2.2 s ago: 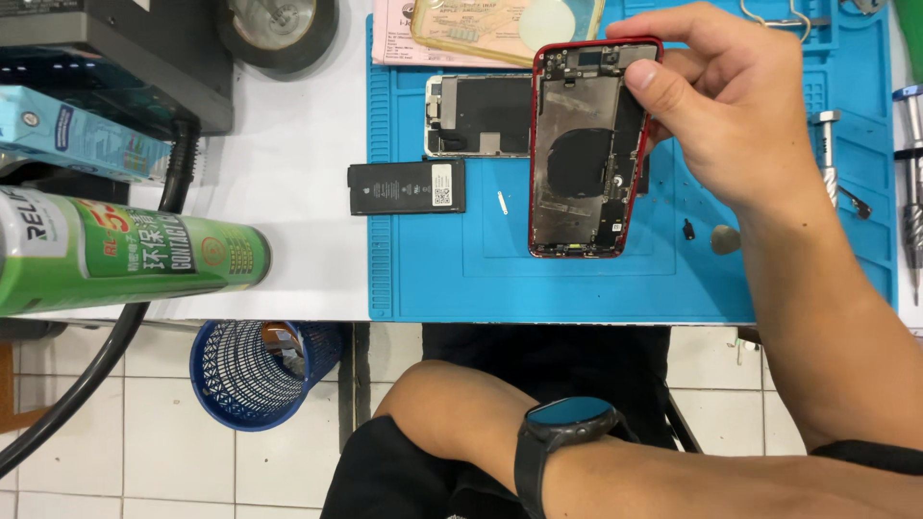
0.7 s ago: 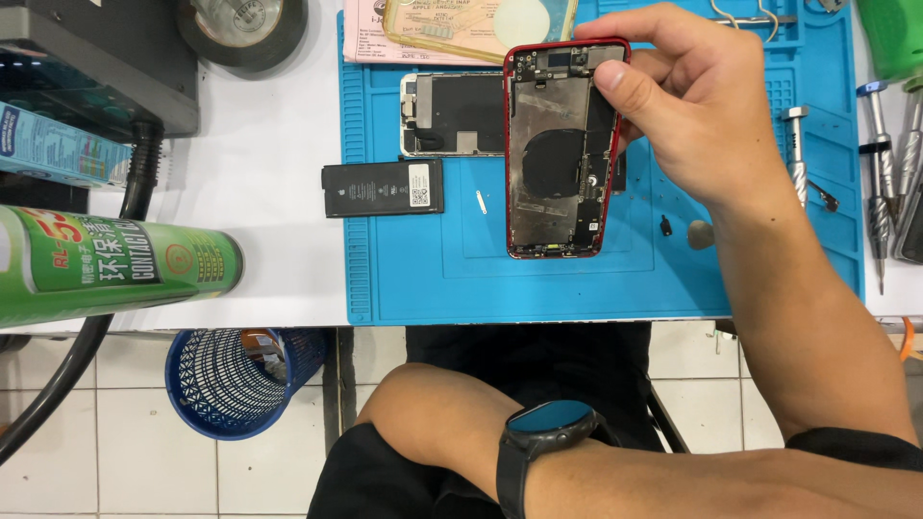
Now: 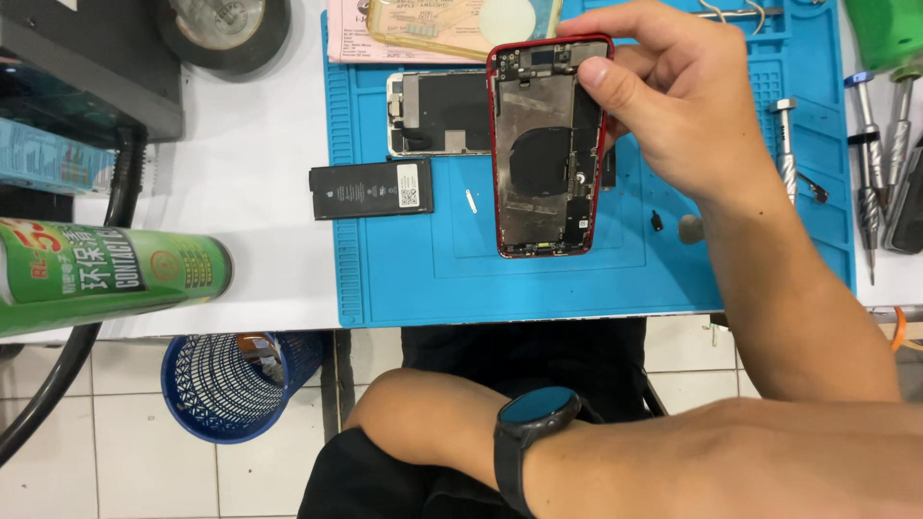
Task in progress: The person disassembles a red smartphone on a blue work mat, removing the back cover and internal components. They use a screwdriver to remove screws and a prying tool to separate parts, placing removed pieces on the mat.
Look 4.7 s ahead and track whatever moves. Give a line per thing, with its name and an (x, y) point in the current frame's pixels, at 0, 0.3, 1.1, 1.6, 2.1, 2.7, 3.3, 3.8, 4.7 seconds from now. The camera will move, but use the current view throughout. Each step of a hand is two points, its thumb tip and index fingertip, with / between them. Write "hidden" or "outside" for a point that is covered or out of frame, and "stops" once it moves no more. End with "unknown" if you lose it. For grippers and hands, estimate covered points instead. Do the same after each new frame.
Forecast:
red smartphone chassis: (548, 148) (549, 150) (551, 134) (553, 115) (544, 111) (489, 71) (488, 77) (483, 70) (538, 107)
left hand: (480, 395)/(464, 420) (682, 441)/(851, 466) (459, 18)/(477, 25) (490, 36)/(594, 51) (489, 37)/(617, 75) (406, 8)/(546, 17) (407, 6)/(546, 25) (400, 10)/outside (551, 96)/(559, 20)
right hand: (582, 70)/(571, 39) (589, 71)/(570, 39) (599, 51)/(584, 21) (620, 36)/(610, 1) (628, 27)/outside (539, 129)/(562, 50) (535, 112)/(555, 64) (530, 122)/(565, 84) (632, 121)/(666, 10)

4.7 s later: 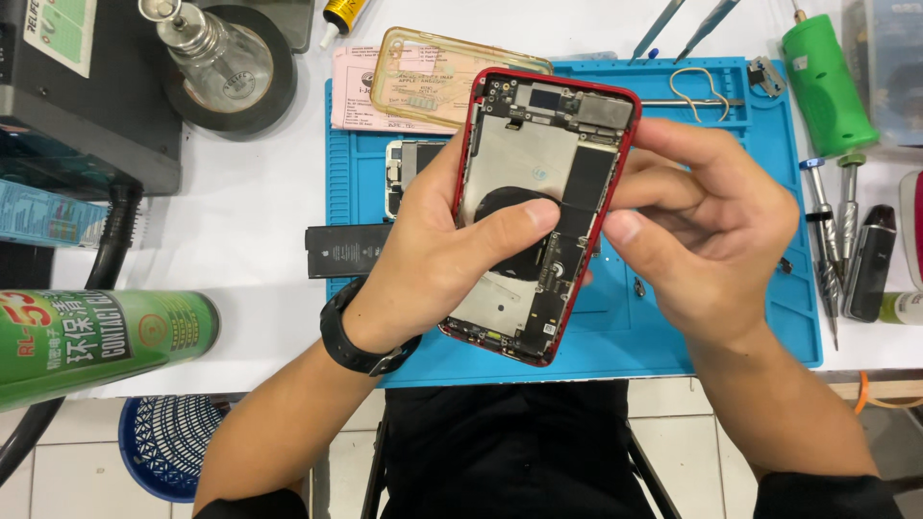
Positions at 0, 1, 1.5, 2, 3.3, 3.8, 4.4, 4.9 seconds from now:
red smartphone chassis: (537, 216) (503, 208) (502, 203) (499, 197) (486, 192) stops
left hand: (550, 215)/(554, 140) (544, 192)/(508, 102) (546, 190)/(495, 102) (540, 184)/(490, 98) (530, 172)/(476, 99) (530, 169)/(485, 98) (532, 165)/(475, 97) (530, 167)/(470, 96)
right hand: (618, 224)/(645, 133) (576, 212)/(583, 194) (565, 224)/(578, 201) (664, 129)/(684, 114) (605, 179)/(593, 182) (590, 199)/(583, 189) (580, 194)/(571, 190) (586, 191)/(573, 189)

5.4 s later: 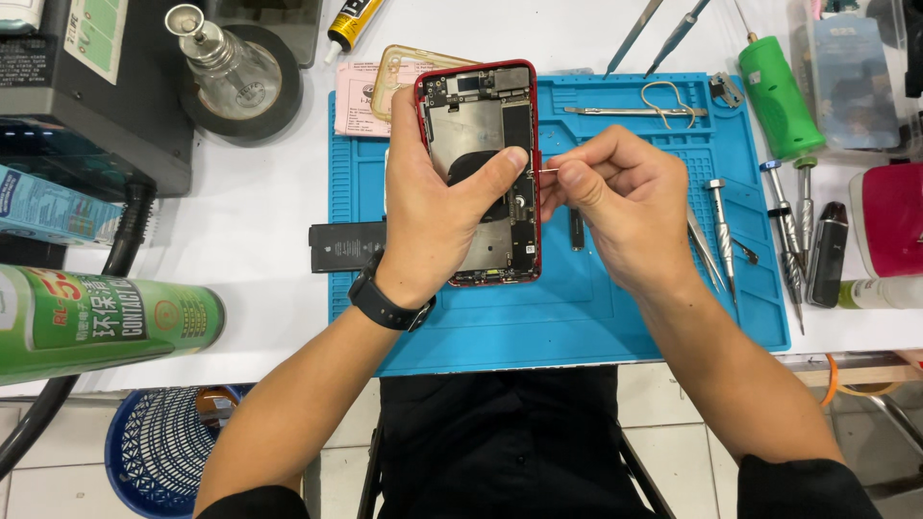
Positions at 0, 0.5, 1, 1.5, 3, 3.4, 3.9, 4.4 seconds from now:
red smartphone chassis: (483, 174) (452, 159) (451, 162) (458, 167) (491, 187) (476, 174) (489, 181) (513, 188)
red SIM tray: hidden hidden hidden hidden (560, 174) (553, 224) (551, 233) hidden
left hand: (520, 153)/(467, 100) (488, 136)/(426, 75) (481, 136)/(419, 77) (490, 143)/(436, 86) (523, 168)/(483, 112) (511, 155)/(464, 106) (514, 157)/(482, 112) (479, 142)/(485, 101)
right hand: (565, 175)/(557, 178) (635, 118)/(631, 119) (631, 77)/(628, 87) (623, 86)/(628, 74) (564, 181)/(574, 186) (557, 228)/(558, 223) (556, 199)/(552, 211) (552, 192)/(529, 169)

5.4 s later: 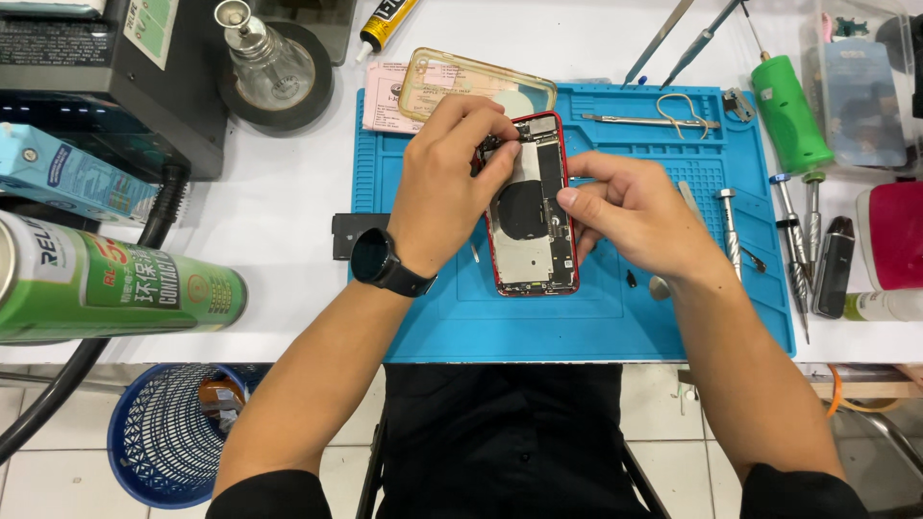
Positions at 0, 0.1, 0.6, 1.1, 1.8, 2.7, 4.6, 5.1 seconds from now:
red smartphone chassis: (528, 206) (528, 208) (526, 207) (519, 193) (521, 196) (537, 194) (583, 275) (577, 337)
left hand: (512, 151)/(510, 148) (508, 153)/(506, 153) (507, 149)/(504, 152) (487, 135)/(487, 139) (492, 139)/(494, 140) (496, 127)/(512, 165) unknown
right hand: (560, 202)/(540, 196) (557, 203)/(539, 195) (559, 201)/(540, 192) (558, 233)/(534, 155) (555, 244)/(536, 154) (575, 190)/(549, 155) (616, 252)/(575, 234) (611, 316)/(567, 297)

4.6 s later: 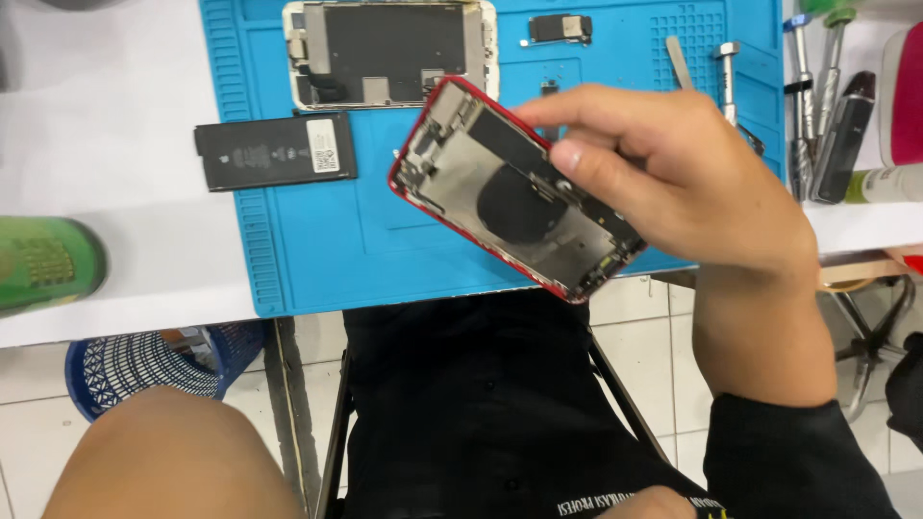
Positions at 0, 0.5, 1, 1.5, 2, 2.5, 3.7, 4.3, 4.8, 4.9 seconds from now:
red smartphone chassis: (519, 190) (518, 272) (496, 238) (502, 255) (509, 251) (518, 254) (491, 257) (492, 250) (493, 240) (491, 238)
black-capped precision screwdriver: (802, 151) (802, 151) (802, 151) (802, 151) (802, 151) (802, 151) (797, 133) (811, 146) (561, 145) (548, 149)
right hand: (565, 152)/(508, 128) (561, 241)/(507, 218) (551, 237)/(502, 216) (540, 274)/(529, 213) (524, 337)/(537, 225) (881, 159)/(864, 132) (803, 166)/(809, 138) (804, 158)/(814, 141) (536, 174)/(549, 151) (526, 178)/(537, 156)

